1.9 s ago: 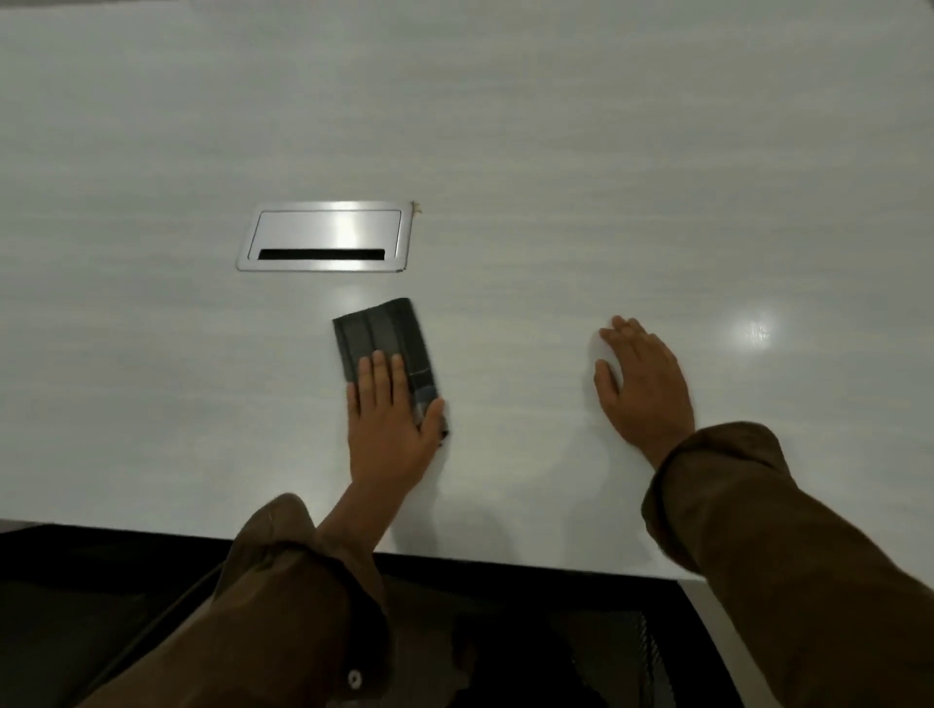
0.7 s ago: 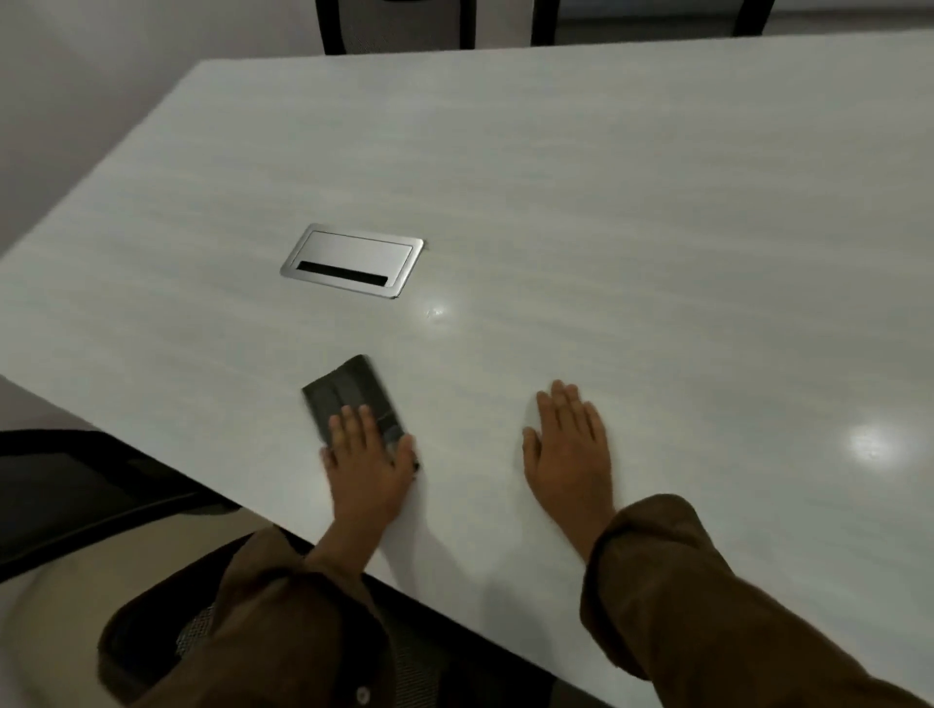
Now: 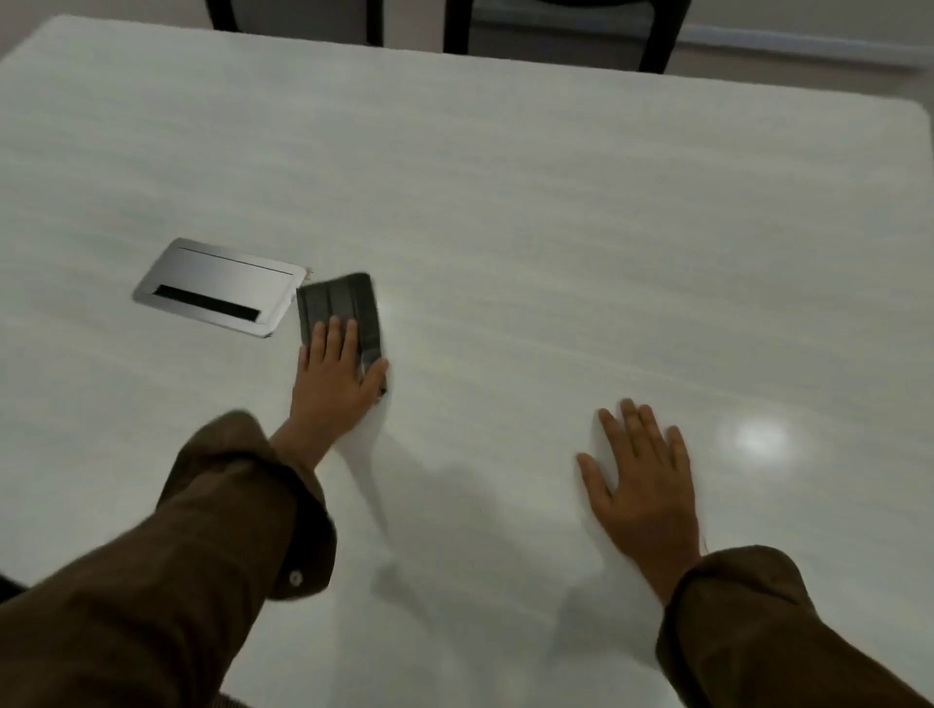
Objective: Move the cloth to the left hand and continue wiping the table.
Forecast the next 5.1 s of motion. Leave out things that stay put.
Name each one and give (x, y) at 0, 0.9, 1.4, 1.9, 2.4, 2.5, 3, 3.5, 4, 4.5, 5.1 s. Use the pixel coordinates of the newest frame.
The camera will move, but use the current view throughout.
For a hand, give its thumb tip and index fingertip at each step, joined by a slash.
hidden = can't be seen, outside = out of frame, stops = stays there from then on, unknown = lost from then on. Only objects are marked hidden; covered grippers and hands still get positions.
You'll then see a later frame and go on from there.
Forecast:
dark plaid cloth: (341, 330) (363, 260) (360, 462) (564, 424) (533, 323) (581, 301) (830, 360) (610, 451) outside (727, 654) (825, 513)
left hand: (378, 359)/(345, 325) (400, 289)/(369, 269) (389, 509)/(361, 458) (623, 464)/(568, 421) (571, 367)/(526, 328) (622, 339)/(575, 301) (823, 419)/(823, 368) (663, 504)/(608, 459) outside outside/(727, 646) (866, 592)/(817, 508)
right hand: (590, 456)/(610, 414) (595, 453)/(615, 410) (595, 452)/(615, 412) (789, 530)/(805, 488) (826, 539)/(859, 503) (825, 540)/(860, 504) (827, 541)/(863, 504) (835, 545)/(859, 507) (878, 598)/(872, 544) (930, 705)/(908, 631) (920, 697)/(898, 630)

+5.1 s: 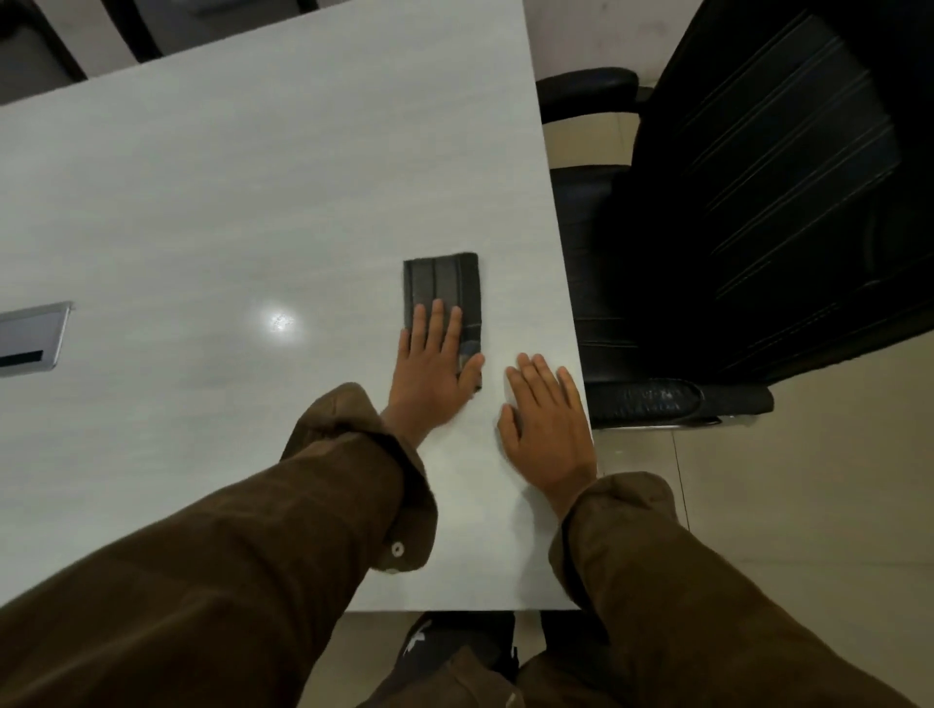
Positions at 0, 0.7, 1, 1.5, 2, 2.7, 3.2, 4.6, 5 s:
dark plaid cloth: (442, 315) (449, 378) (296, 479) (330, 531) (239, 393) (383, 502) (504, 547) (548, 554) (923, 641)
left hand: (476, 356)/(450, 314) (474, 430)/(463, 376) (317, 529)/(304, 478) (356, 592)/(342, 530) (279, 420)/(256, 382) (416, 544)/(389, 498) (528, 607)/(503, 545) (567, 630)/(559, 560) (930, 613)/(895, 585)
right hand: (506, 405)/(512, 372) (526, 451)/(535, 411) (528, 484)/(546, 440) (525, 504)/(539, 459) (518, 532)/(531, 472) (590, 593)/(569, 527) (631, 602)/(592, 539) outside/(728, 675) outside

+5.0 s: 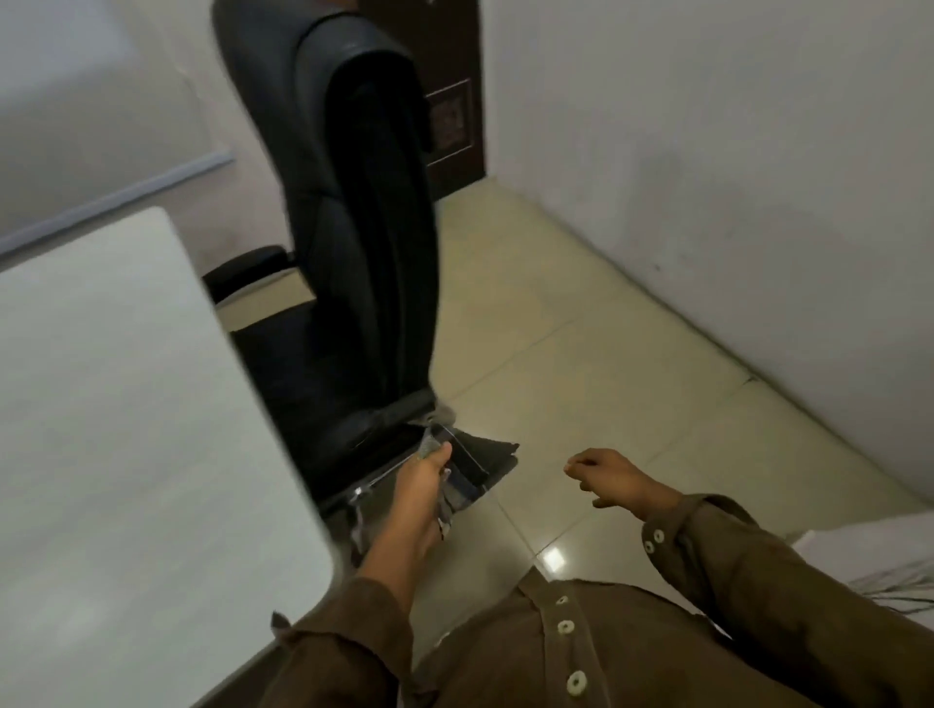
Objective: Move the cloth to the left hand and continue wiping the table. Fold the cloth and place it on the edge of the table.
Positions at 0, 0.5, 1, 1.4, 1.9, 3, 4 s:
dark plaid cloth: (467, 467) (642, 342) (650, 149) (560, 101) (461, 44) (235, 87) (122, 211)
left hand: (449, 448)/(450, 448) (633, 306)/(645, 315) (613, 157)/(612, 142) (515, 88)/(520, 96) (447, 37)/(451, 37) (214, 94)/(219, 95) (134, 213)/(123, 226)
right hand: (566, 468)/(567, 473) (702, 314)/(658, 339) (697, 118)/(704, 109) (588, 69)/(587, 75) (459, 28)/(458, 28) (236, 71)/(241, 84) (126, 200)/(106, 212)

